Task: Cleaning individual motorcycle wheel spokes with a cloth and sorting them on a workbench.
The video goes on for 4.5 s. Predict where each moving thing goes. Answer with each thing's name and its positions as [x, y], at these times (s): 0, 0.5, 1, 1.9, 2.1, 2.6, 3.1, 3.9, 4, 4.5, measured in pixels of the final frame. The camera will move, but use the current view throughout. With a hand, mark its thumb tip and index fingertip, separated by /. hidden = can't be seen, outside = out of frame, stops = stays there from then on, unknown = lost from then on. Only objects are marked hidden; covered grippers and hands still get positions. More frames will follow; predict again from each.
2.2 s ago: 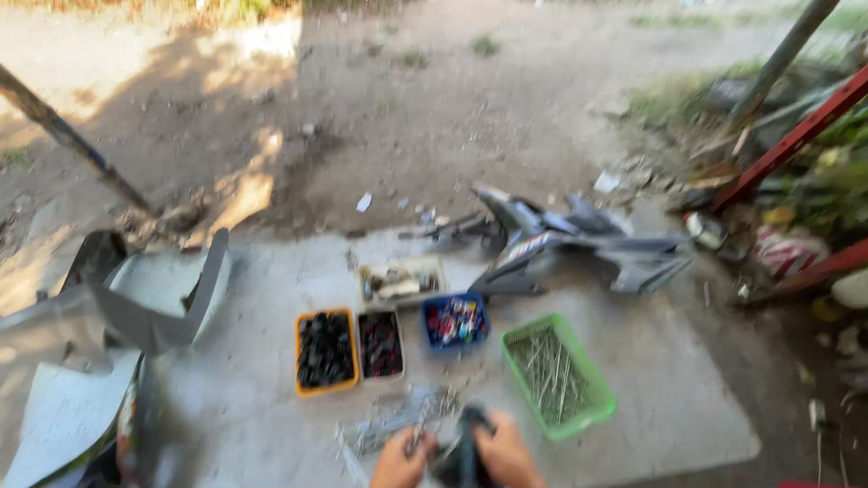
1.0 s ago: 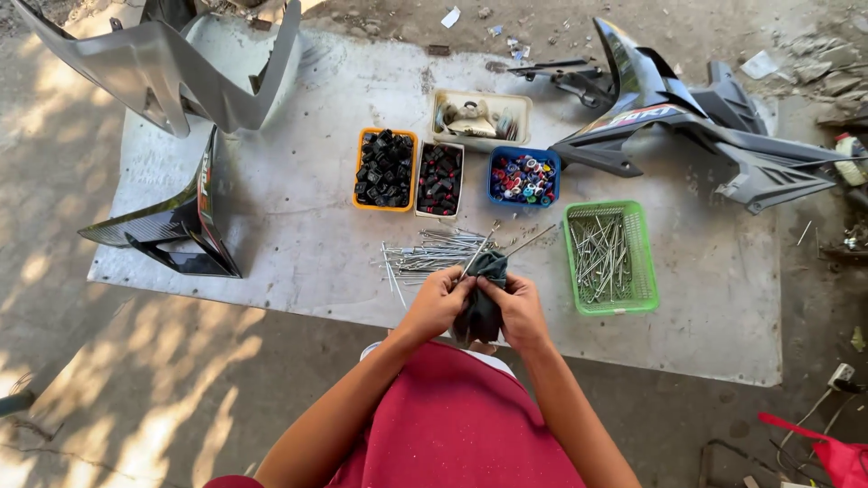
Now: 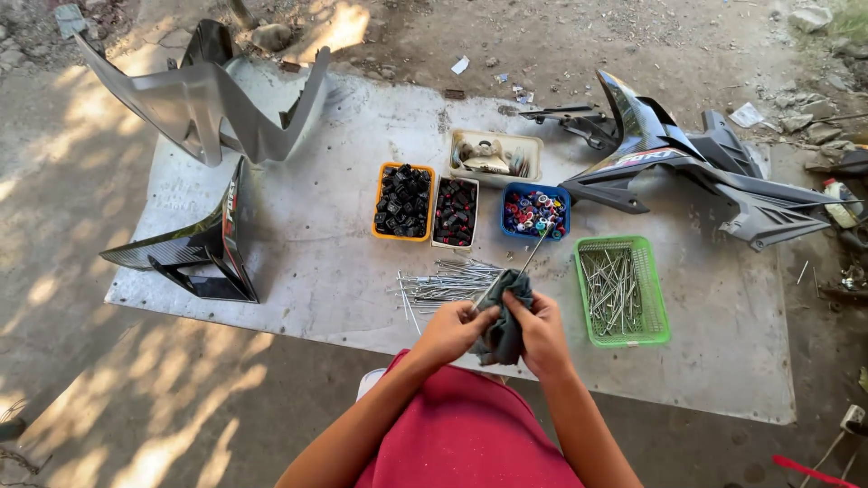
dark teal cloth: [502, 319] [488, 372] [540, 360] [511, 329] [499, 321] [507, 278] [511, 286] [497, 305] [501, 301] [589, 263]
pair of silver spokes: [505, 275] [461, 257] [548, 287] [502, 259] [496, 247] [560, 233] [561, 216] [535, 234] [527, 249] [521, 284]
left hand: [499, 313]/[482, 331] [457, 238]/[473, 255] [554, 287]/[564, 300] [506, 254]/[518, 257] [498, 243]/[511, 246] [499, 263]/[499, 262] [504, 274]/[500, 278] [499, 294]/[489, 305] [487, 303]/[482, 309] [484, 321]/[481, 328]
right hand: [504, 291]/[504, 298] [478, 349]/[481, 361] [545, 325]/[539, 340] [522, 320]/[514, 306] [497, 311]/[493, 307] [511, 255]/[513, 258] [507, 254]/[514, 257] [485, 272]/[489, 274] [490, 267]/[495, 269] [625, 223]/[626, 227]

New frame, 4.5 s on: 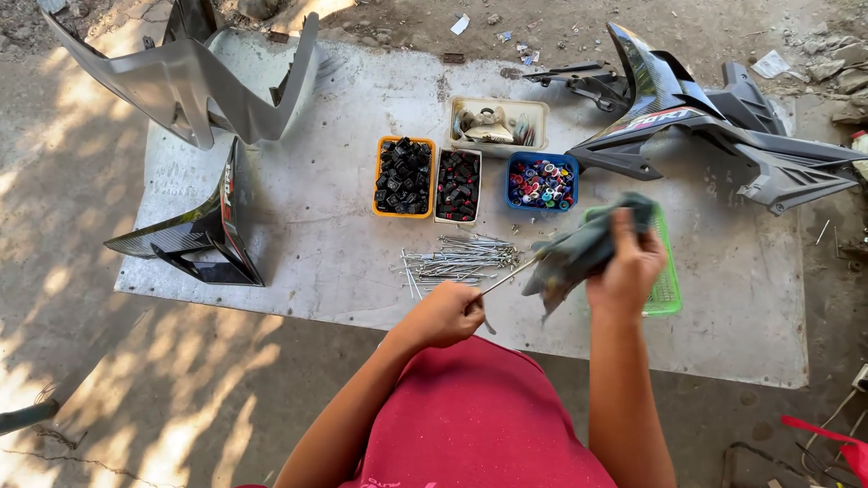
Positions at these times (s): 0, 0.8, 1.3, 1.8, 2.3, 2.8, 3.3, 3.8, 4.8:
dark teal cloth: [586, 249] [515, 290] [633, 259] [496, 261] [506, 273] [501, 257] [542, 227] [570, 200] [547, 250]
pair of silver spokes: [513, 274] [563, 235] hidden hidden hidden hidden hidden hidden hidden
silver wheel spoke: hidden hidden hidden hidden [460, 228] [508, 211] [531, 230] [547, 206] [528, 195]
left hand: [474, 313]/[472, 319] [499, 285]/[499, 296] [436, 258]/[428, 243] [454, 241]/[454, 238] [447, 237]/[449, 236] [487, 254]/[494, 252] [515, 249]/[518, 265] [520, 238]/[521, 261] [545, 195]/[545, 171]
right hand: [625, 206]/[626, 210] [530, 257]/[522, 270] [611, 249]/[643, 248] [499, 257]/[512, 241] [516, 263]/[530, 254] [507, 257]/[506, 235] [576, 195]/[572, 184] [595, 163]/[589, 148] [536, 227]/[528, 226]

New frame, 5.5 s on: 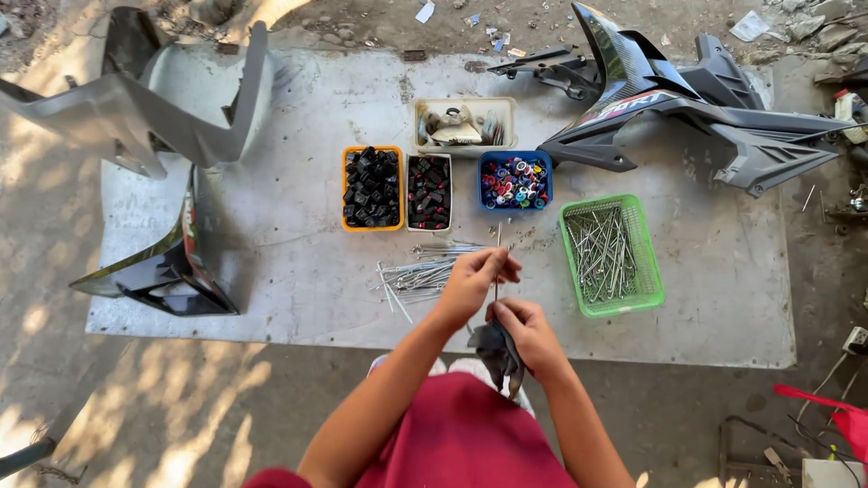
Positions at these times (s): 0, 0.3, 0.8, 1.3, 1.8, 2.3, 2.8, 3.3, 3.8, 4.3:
dark teal cloth: [496, 352] [568, 318] [585, 260] [492, 303] [476, 287] [452, 335] [488, 309] [523, 242] [520, 252] [523, 256]
silver wheel spoke: [498, 264] [575, 263] hidden hidden hidden hidden hidden hidden hidden hidden
small bunch of silver spokes: hidden hidden hidden [444, 251] [452, 228] [431, 176] [445, 233] [510, 217] [542, 223] [538, 234]
silver wheel spoke: hidden hidden hidden hidden hidden hidden hidden [544, 180] [542, 203] [536, 223]
left hand: [504, 250]/[518, 269] [464, 274]/[456, 272] [427, 263]/[431, 251] [432, 258]/[431, 254] [456, 258]/[454, 263] [427, 191]/[436, 202] [409, 181]/[419, 191] [518, 265]/[510, 260] [510, 259]/[508, 259] [518, 277]/[518, 279]
right hand: [499, 307]/[485, 317] [579, 280]/[571, 288] [582, 256]/[608, 246] [495, 307]/[509, 286] [488, 289]/[488, 275] [469, 315]/[452, 312] [500, 290]/[487, 287] [525, 245]/[521, 230] [526, 242]/[538, 231] [523, 242]/[536, 241]

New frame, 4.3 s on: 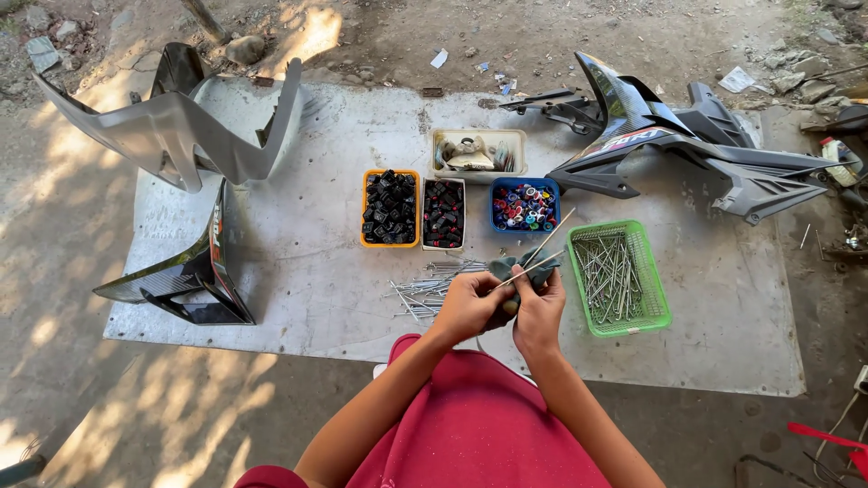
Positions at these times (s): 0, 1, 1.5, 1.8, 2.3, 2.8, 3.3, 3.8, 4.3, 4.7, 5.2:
dark teal cloth: [519, 278] [520, 270] [485, 290] [482, 297] [476, 359] [501, 335] [637, 306] [488, 304] [523, 260] [493, 285] [464, 352]
small bunch of silver spokes: [532, 258] [497, 278] [481, 269] [438, 281] [380, 226] [482, 252] [477, 268] [512, 267] [506, 278] [508, 241] [443, 243]
silver wheel spoke: [534, 267] [533, 280] stops
left hand: [514, 293]/[514, 296] [492, 313]/[489, 328] [478, 307]/[476, 319] [458, 277]/[455, 280] [386, 221]/[406, 233] [483, 268]/[492, 277] [472, 293]/[485, 287] [479, 302]/[479, 268] [496, 302]/[498, 273] [488, 298]/[497, 271] [443, 219]/[450, 219]
right hand: [519, 266]/[531, 265] [527, 262]/[530, 253] [488, 288]/[479, 287] [487, 280]/[483, 288] [489, 355]/[475, 336] [495, 316]/[494, 323] [630, 295]/[635, 310] [495, 304]/[490, 299] [544, 233]/[535, 234] [501, 270]/[494, 275] [473, 348]/[469, 360]

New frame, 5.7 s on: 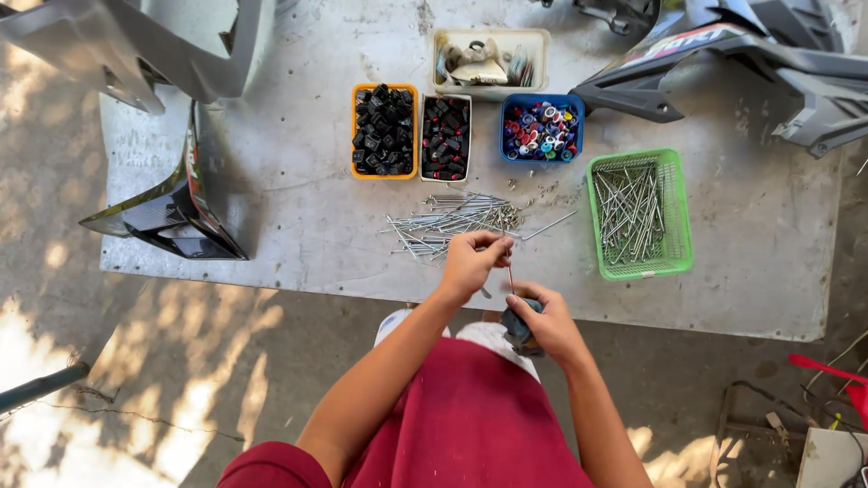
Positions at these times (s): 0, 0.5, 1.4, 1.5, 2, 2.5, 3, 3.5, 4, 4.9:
dark teal cloth: [518, 323] [625, 246] [518, 280] [518, 279] [477, 272] [504, 284] [523, 254] [471, 301] [497, 288] [526, 329]
silver wheel spoke: hidden hidden hidden [439, 241] [497, 264] [535, 245] [555, 188] [469, 209] [475, 210] [474, 257]
silver wheel spoke: hidden hidden hidden [430, 222] [471, 250] [491, 264] [506, 227] [466, 142] [450, 127] [444, 181]
left hand: [509, 241]/[510, 243] [454, 234]/[444, 229] [433, 241]/[435, 231] [432, 236]/[432, 233] [467, 273]/[468, 284] [489, 289]/[493, 301] [513, 251]/[512, 280] [489, 170]/[500, 199] [474, 156]/[494, 187] [456, 196]/[471, 217]
right hand: [507, 303]/[501, 296] [632, 229]/[656, 208] [519, 266]/[532, 252] [517, 264]/[529, 254] [483, 276]/[485, 260] [513, 268]/[511, 261] [527, 235]/[525, 231] [467, 293]/[462, 289] [504, 269]/[502, 259] [512, 312]/[510, 305]

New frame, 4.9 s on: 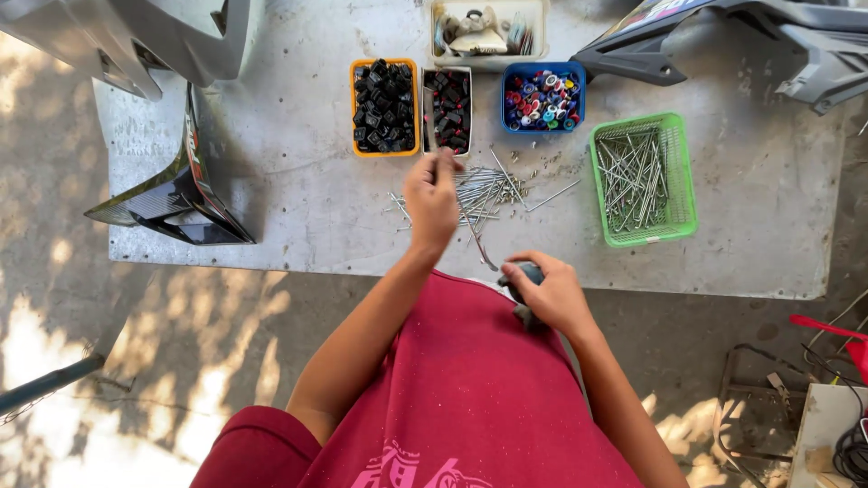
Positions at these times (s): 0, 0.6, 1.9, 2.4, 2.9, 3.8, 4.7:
dark teal cloth: [523, 287] [654, 269] [530, 209] [522, 201] [538, 212] [548, 262] [610, 219]
silver wheel spoke: [469, 224] [651, 166] hidden hidden hidden hidden hidden
silver wheel spoke: [433, 136] [447, 169] [511, 202] [555, 132] [567, 141] [526, 186] [650, 187]
left hand: [446, 151]/[462, 173] [448, 205]/[459, 192] [503, 222]/[497, 234] [510, 194]/[512, 213] [518, 219]/[513, 242] [530, 153]/[551, 160] [463, 211]/[457, 205]
right hand: [508, 271]/[506, 265] [652, 209]/[678, 212] [553, 177]/[548, 168] [531, 181]/[519, 181] [542, 191]/[529, 186] [543, 244]/[543, 215] [596, 210]/[615, 208]

